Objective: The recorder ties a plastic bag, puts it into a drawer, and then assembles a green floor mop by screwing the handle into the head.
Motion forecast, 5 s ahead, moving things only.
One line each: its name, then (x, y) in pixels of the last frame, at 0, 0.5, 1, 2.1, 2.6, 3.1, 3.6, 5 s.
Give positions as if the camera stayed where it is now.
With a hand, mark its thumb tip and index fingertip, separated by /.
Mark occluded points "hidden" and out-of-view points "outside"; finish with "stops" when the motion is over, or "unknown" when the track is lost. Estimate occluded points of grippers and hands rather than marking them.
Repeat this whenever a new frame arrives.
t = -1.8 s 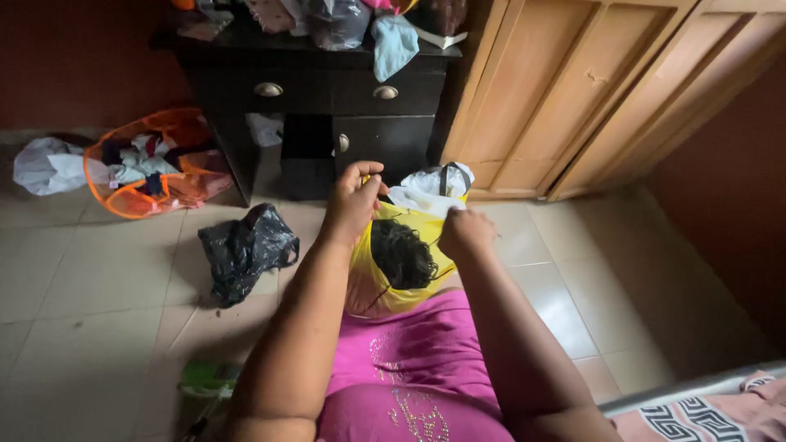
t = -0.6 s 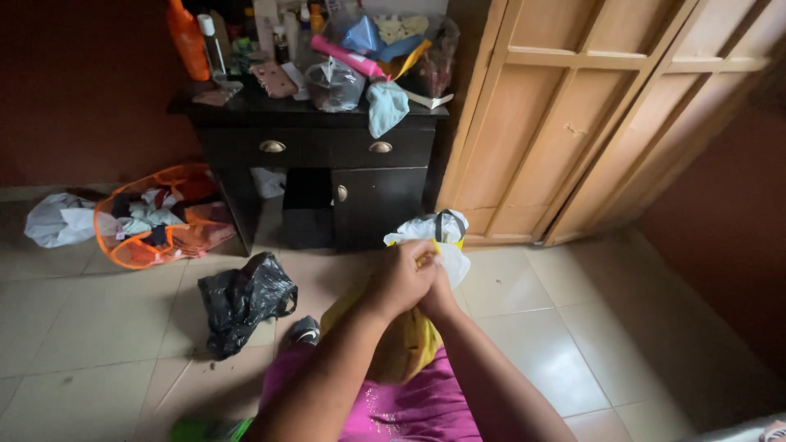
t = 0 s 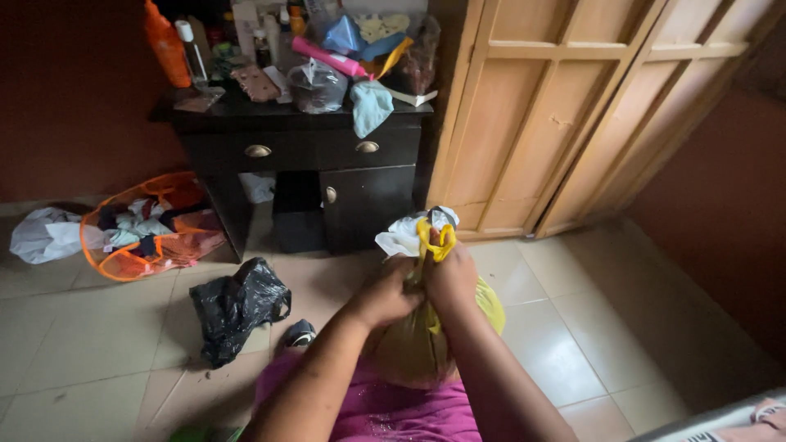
thin yellow plastic bag: (420, 336) (425, 335) (425, 342) (433, 335) (426, 333) (428, 333) (434, 322) (432, 323)
left hand: (423, 291)/(425, 265) (392, 258)/(406, 260) (422, 271)/(429, 268) (419, 281)/(421, 264) (419, 281)/(420, 255) (430, 271)/(434, 261) (415, 263)/(417, 261) (408, 253)/(407, 234)
right hand: (433, 235)/(434, 242) (428, 257)/(447, 262) (414, 277)/(417, 237) (432, 281)/(441, 266) (439, 279)/(433, 264) (435, 275)/(430, 260) (455, 261)/(452, 254) (446, 275)/(441, 276)

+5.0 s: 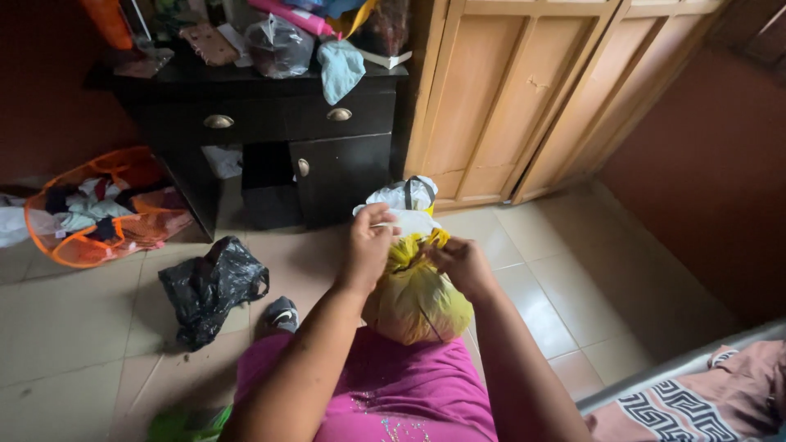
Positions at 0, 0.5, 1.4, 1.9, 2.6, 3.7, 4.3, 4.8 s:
thin yellow plastic bag: (416, 297) (416, 296) (427, 303) (418, 302) (417, 293) (402, 276) (414, 202) (414, 197)
left hand: (390, 226)/(388, 207) (397, 237)/(397, 244) (414, 268)/(426, 248) (406, 260)/(408, 252) (380, 252)/(380, 247) (378, 255)/(371, 245) (350, 238)/(341, 226) (374, 251)/(375, 255)
right hand: (430, 248)/(425, 249) (434, 248)/(426, 225) (422, 255)/(437, 234) (422, 253)/(420, 248) (449, 253)/(451, 246) (409, 272)/(418, 243) (423, 217)/(448, 204) (420, 212)/(439, 206)

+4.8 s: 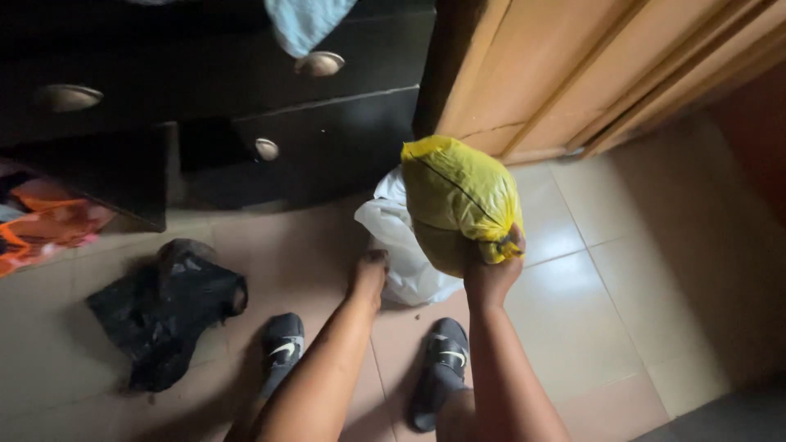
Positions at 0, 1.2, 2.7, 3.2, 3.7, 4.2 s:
thin yellow plastic bag: (459, 203) (388, 260) (395, 281) (419, 321) (423, 334) (370, 311)
white plastic bag: (403, 252) (378, 309) (387, 283) (377, 301) (372, 303) (342, 305)
left hand: (386, 255)/(388, 257) (348, 290)/(356, 286) (362, 281)/(364, 293) (374, 284)/(377, 290) (369, 290)/(367, 301) (335, 277)/(330, 275)
right hand: (471, 233)/(505, 220) (423, 282)/(425, 251) (381, 308)/(369, 289) (371, 333)/(365, 305) (387, 305)/(385, 303) (373, 292)/(387, 268)

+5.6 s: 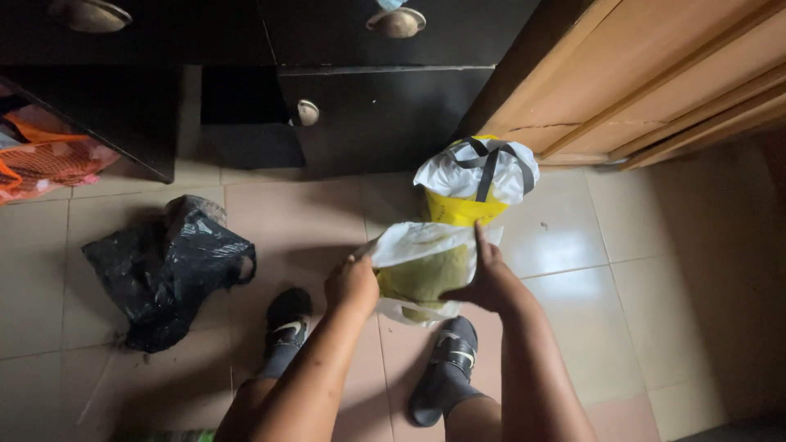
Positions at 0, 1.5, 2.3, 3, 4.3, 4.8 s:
thin yellow plastic bag: (424, 275) (378, 201) (124, 200) (135, 163) (98, 103) (81, 74)
white plastic bag: (424, 268) (374, 222) (165, 223) (165, 176) (133, 131) (120, 114)
left hand: (364, 265)/(367, 265) (358, 260)/(351, 257) (162, 263)/(126, 265) (156, 244)/(129, 230) (129, 183)/(90, 174) (100, 131)/(61, 123)
right hand: (444, 286)/(488, 213) (382, 278)/(382, 234) (296, 317)/(290, 290) (161, 303)/(216, 243) (146, 236)/(195, 188) (123, 183)/(163, 143)

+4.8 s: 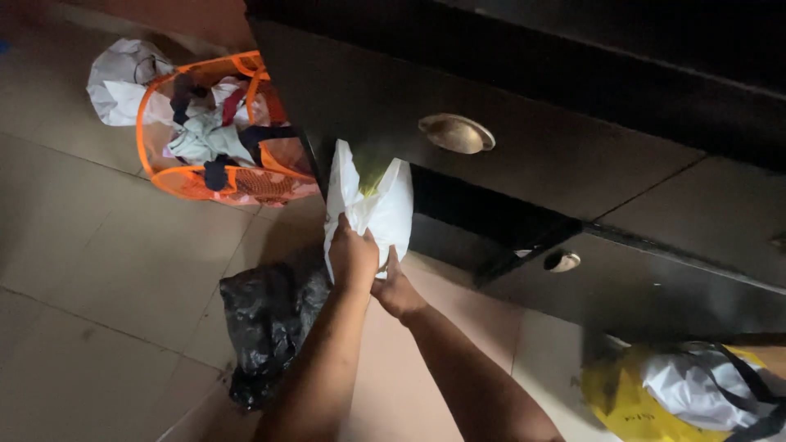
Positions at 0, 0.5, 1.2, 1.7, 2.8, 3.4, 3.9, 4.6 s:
thin yellow plastic bag: (371, 178) (379, 142) (375, 154) stops
white plastic bag: (371, 209) (378, 181) (377, 182) (379, 197) stops
yellow and white tote bag with black handles: (688, 393) (688, 393) (688, 393) (688, 393) (722, 432) (641, 400) (452, 328) (421, 206)
left hand: (366, 230)/(342, 214) (372, 183)/(359, 169) (381, 198)/(371, 196) (419, 256)/(386, 235) outside/(708, 430) (610, 421)/(622, 355) (447, 361)/(446, 356) (429, 241)/(425, 246)
right hand: (361, 282)/(397, 251) (364, 227)/(396, 207) (378, 253)/(402, 227) (417, 264)/(420, 239) outside (641, 404)/(643, 399) (441, 358)/(446, 353) (438, 285)/(428, 260)

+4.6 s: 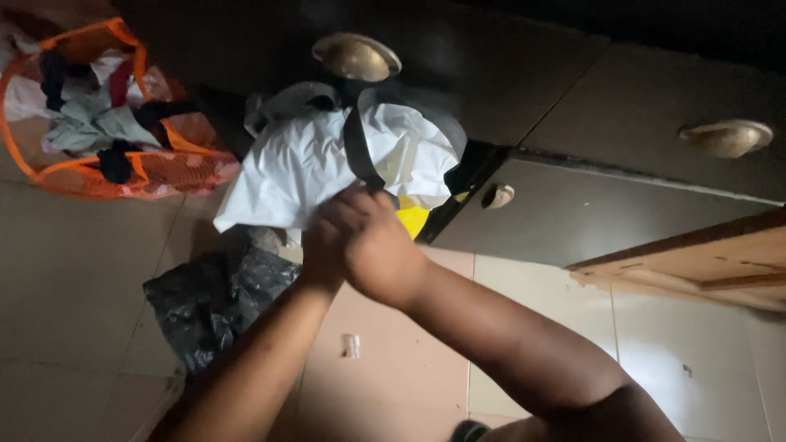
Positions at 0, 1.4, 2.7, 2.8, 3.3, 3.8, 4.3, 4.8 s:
yellow and white tote bag with black handles: (350, 172) (357, 305) (367, 167) (356, 146) (387, 139) (393, 144) (385, 154) (385, 154)
left hand: (343, 206)/(341, 211) (353, 248)/(361, 229) (380, 195)/(359, 172) (401, 176)/(361, 143) (377, 167)/(362, 167) (397, 174)/(359, 165) (378, 200)/(384, 198) (367, 252)/(383, 245)
right hand: (335, 250)/(319, 225) (382, 260)/(416, 190) (417, 125)/(423, 102) (419, 125)/(430, 109) (431, 143)/(425, 151) (444, 151)/(447, 154) (393, 196)/(373, 194) (388, 245)/(379, 238)

